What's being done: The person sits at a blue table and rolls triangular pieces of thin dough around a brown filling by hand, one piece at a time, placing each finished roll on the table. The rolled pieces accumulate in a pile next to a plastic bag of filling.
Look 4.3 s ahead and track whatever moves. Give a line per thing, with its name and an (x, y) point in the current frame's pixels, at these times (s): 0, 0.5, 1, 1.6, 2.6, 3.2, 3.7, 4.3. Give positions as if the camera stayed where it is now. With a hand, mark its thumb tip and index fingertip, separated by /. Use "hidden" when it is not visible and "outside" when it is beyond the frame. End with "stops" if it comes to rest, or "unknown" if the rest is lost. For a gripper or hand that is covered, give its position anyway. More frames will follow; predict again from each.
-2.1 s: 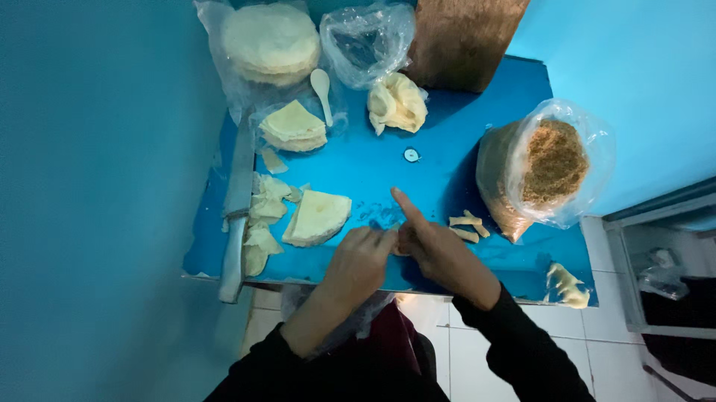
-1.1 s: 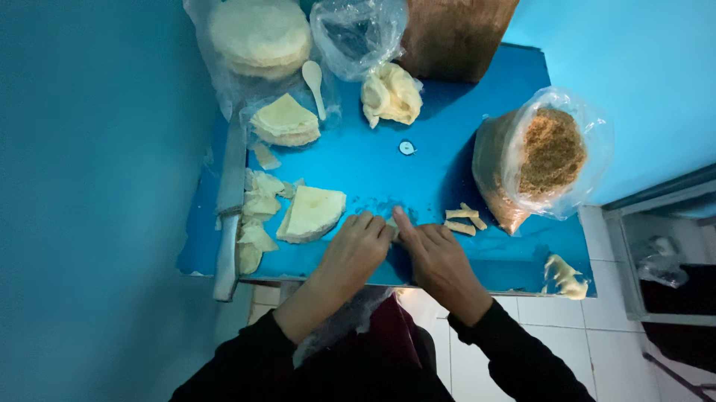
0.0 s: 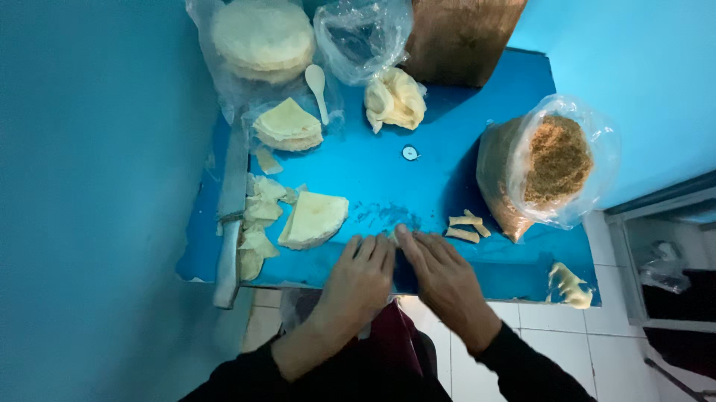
thin dough wrapper for a roll: (394, 238) (399, 225) (478, 208) stops
thin dough wrapper for a roll: hidden hidden (308, 216) (439, 168) (403, 240) stops
left hand: (387, 270)/(386, 241) (341, 235)/(330, 205) (306, 236)/(291, 211) (312, 219)/(290, 193) (388, 265)/(387, 249) (386, 273)/(387, 251) (386, 271)/(387, 251) (393, 279)/(401, 254)
right hand: (425, 261)/(403, 223) (407, 231)/(409, 190) (329, 233)/(317, 179) (441, 173)/(455, 140) (577, 314)/(560, 280) (420, 239)/(392, 219) (418, 228)/(397, 203) (538, 159)/(559, 125)

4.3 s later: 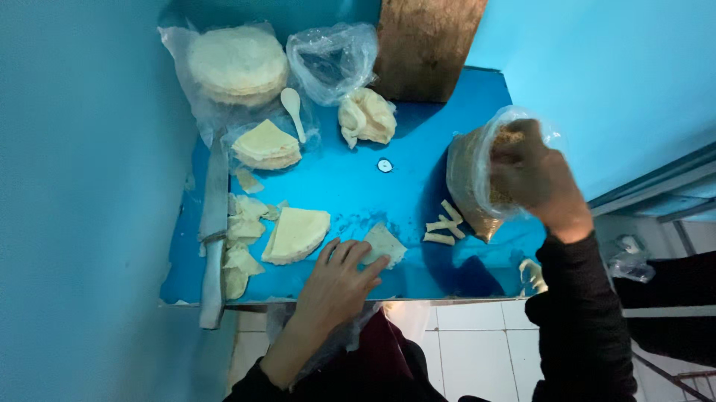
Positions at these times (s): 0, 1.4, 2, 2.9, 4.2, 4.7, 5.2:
thin dough wrapper for a roll: (384, 245) (384, 245) (383, 245) (378, 235) (380, 228) (375, 214) (395, 241)
left hand: (377, 283)/(383, 259) (369, 260)/(366, 253) (366, 265)/(374, 254) (370, 260)/(374, 251) (370, 257)/(368, 233) (340, 230)/(325, 197) (344, 259)/(341, 235)
right hand: (498, 162)/(513, 132) (407, 253)/(407, 211) (409, 252)/(398, 211) (392, 249)/(382, 207) (403, 245)/(387, 211) (388, 220)/(386, 178) (405, 235)/(409, 190)

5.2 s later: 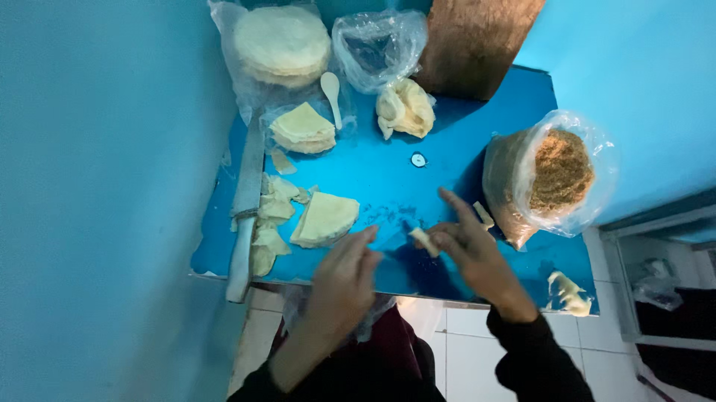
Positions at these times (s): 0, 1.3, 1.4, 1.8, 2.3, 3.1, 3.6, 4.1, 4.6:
thin dough wrapper for a roll: (424, 241) (402, 254) (407, 255) (408, 248) (432, 241) (474, 227) stops
thin dough wrapper for a roll: hidden hidden hidden hidden hidden (326, 213) (391, 247) (404, 245) (402, 245)
left hand: (372, 254)/(371, 229) (400, 254)/(400, 248) (400, 252)/(400, 249) (406, 249)/(404, 246) (379, 258)/(377, 245) (325, 245)/(329, 230) (341, 248)/(344, 234) (376, 269)/(383, 257) (372, 269)/(381, 256)
right hand: (436, 236)/(444, 190) (414, 260)/(433, 204) (410, 265)/(429, 209) (412, 260)/(436, 208) (487, 239)/(509, 194) (340, 211)/(339, 154) (419, 242)/(405, 218) (438, 248)/(397, 224) (424, 231)/(400, 215)

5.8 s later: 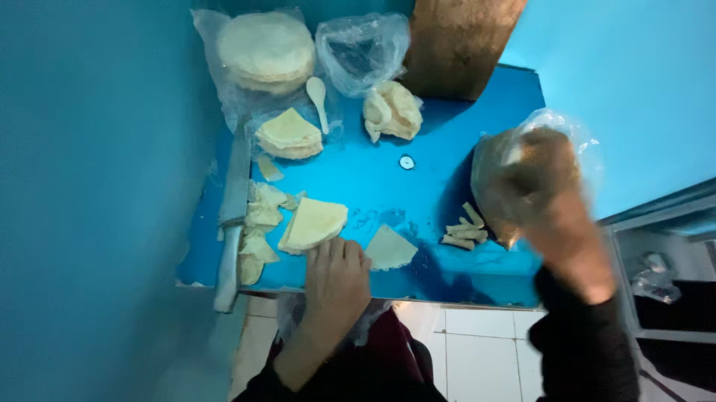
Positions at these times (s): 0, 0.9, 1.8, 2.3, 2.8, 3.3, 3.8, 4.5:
thin dough wrapper for a roll: (389, 249) (391, 249) (390, 242) (386, 239) (385, 237) (385, 230) (409, 222) (444, 211)
left hand: (370, 262)/(357, 257) (378, 264)/(370, 253) (376, 255)/(381, 251) (372, 246)/(373, 245) (370, 249)/(372, 240) (388, 260)/(376, 219) (296, 236)/(292, 211) (310, 228)/(291, 202)
right hand: (497, 192)/(520, 152) (418, 252)/(417, 206) (396, 249)/(382, 195) (394, 247)/(391, 188) (400, 246)/(386, 200) (409, 254)/(393, 215) (439, 222)/(441, 179) (323, 217)/(314, 159)

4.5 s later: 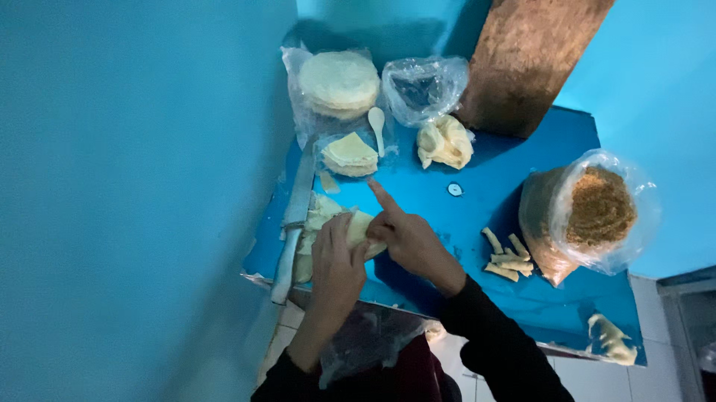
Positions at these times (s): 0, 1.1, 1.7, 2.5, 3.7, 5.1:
triangular dough wrapper: (360, 229) (360, 231) (356, 231) (432, 272) (398, 270) (437, 274)
small triangular dough sheet: hidden hidden hidden (435, 270) (438, 272) (473, 262)
left hand: (362, 243)/(348, 217) (371, 243)/(342, 212) (368, 242)/(340, 211) (442, 283)/(432, 270) (384, 262)/(393, 257) (418, 287)/(419, 281)
right hand: (376, 233)/(374, 180) (374, 235)/(376, 177) (371, 237)/(370, 184) (448, 271)/(461, 237) (458, 284)/(476, 242) (475, 257)/(486, 214)

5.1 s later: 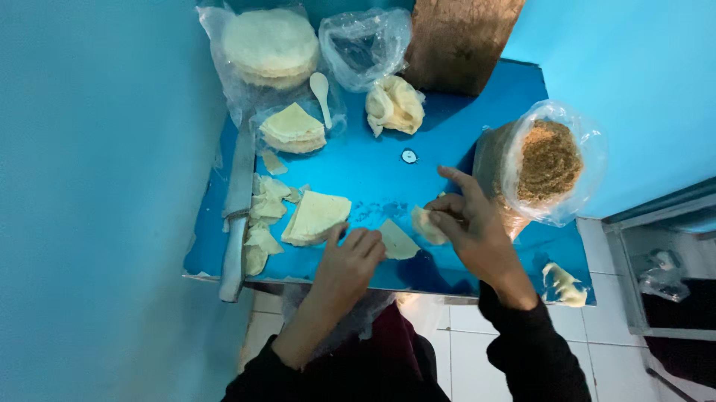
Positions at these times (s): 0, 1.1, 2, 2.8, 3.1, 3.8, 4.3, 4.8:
triangular dough wrapper: (396, 241) (393, 251) (394, 248) (392, 250) (392, 250) (381, 247) (391, 244) (391, 242)
small triangular dough sheet: (428, 224) (396, 252) (396, 249) (393, 253) (393, 253) (383, 249) (393, 248) (390, 246)
left hand: (379, 257)/(379, 251) (373, 281)/(379, 257) (381, 292)/(387, 261) (377, 273)/(364, 259) (380, 266)/(368, 260) (377, 262)/(368, 256) (376, 264)/(368, 255) (378, 260)/(382, 253)
right hand: (430, 220)/(438, 174) (436, 258)/(438, 221) (440, 248)/(399, 232) (561, 180)/(564, 149) (544, 182)/(559, 140) (385, 257)/(378, 222) (417, 262)/(400, 225) (401, 272)/(392, 237)

